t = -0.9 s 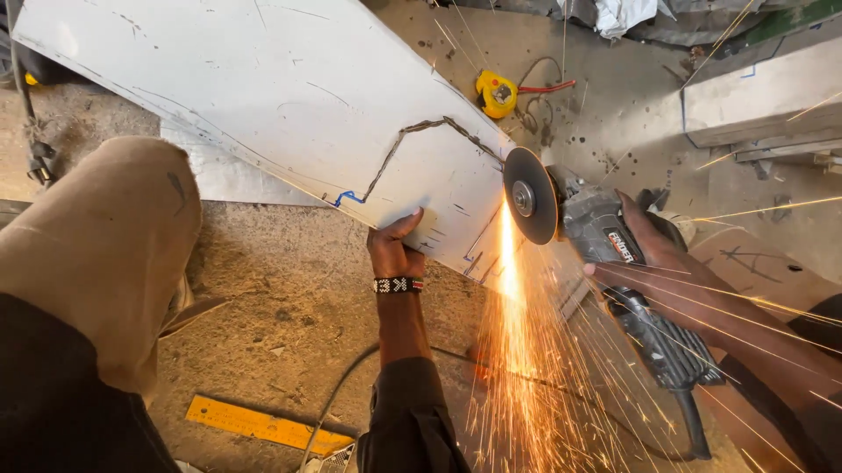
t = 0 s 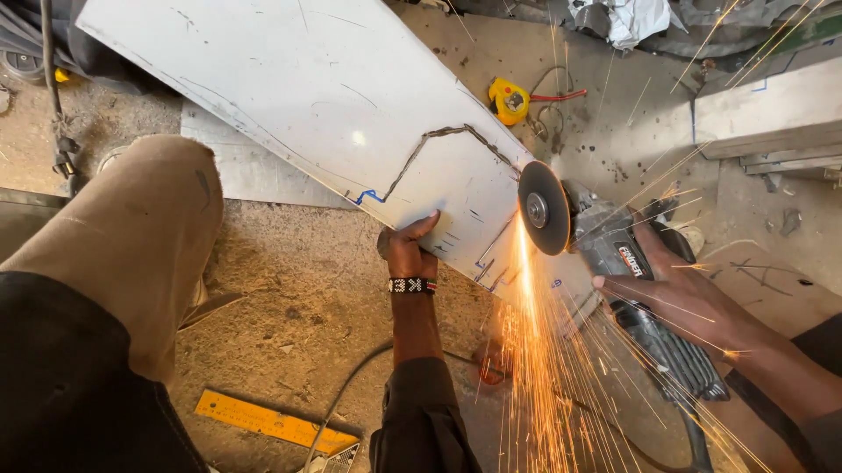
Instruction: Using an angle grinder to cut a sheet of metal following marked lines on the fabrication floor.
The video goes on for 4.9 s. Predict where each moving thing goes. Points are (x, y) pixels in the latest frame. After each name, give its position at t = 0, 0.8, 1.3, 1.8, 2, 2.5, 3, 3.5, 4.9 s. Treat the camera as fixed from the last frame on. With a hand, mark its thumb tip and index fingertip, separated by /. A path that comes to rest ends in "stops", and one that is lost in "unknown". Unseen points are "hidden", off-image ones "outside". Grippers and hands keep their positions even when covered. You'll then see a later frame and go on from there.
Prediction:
angle grinder: (629, 276) (629, 268) (627, 271) (629, 264) (639, 263) (626, 280) (627, 281) (638, 268) (604, 341)
white marked metal sheet: (339, 121) (349, 121) (347, 123) (359, 125) (357, 118) (335, 121) (335, 119) (378, 111) (415, 167)
left hand: (432, 218)/(417, 210) (430, 219)/(412, 214) (428, 218)/(407, 224) (434, 224)/(411, 206) (430, 218)/(413, 217) (420, 218)/(416, 210) (420, 221)/(415, 207) (437, 214)/(423, 198) (406, 185)/(390, 156)
right hand: (601, 285)/(627, 213) (603, 278)/(639, 208) (599, 283)/(622, 204) (600, 274)/(636, 193) (620, 272)/(648, 202) (602, 288)/(625, 215) (602, 288)/(627, 216) (616, 272)/(648, 199) (587, 357)/(588, 272)

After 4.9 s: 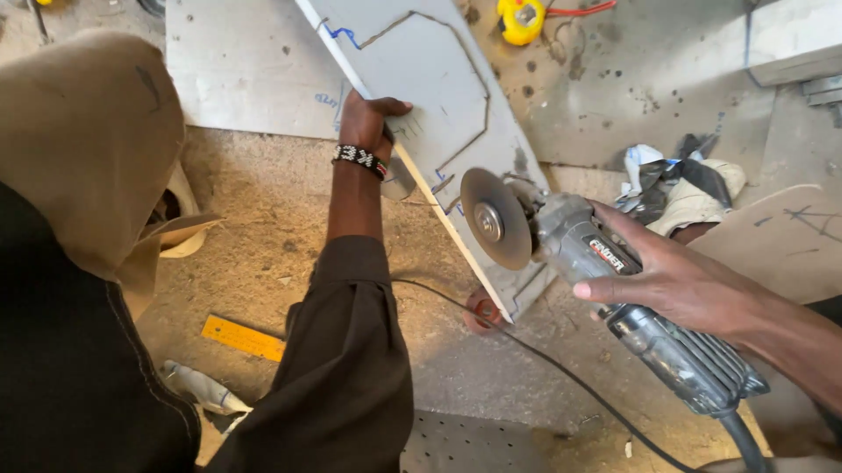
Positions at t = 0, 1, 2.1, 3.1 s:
angle grinder: (608, 279) (569, 268) stops
white marked metal sheet: (414, 92) (467, 114) stops
left hand: (403, 111)/(388, 81) (426, 101)/(415, 52) stops
right hand: (585, 293)/(599, 205) (543, 283)/(558, 198) stops

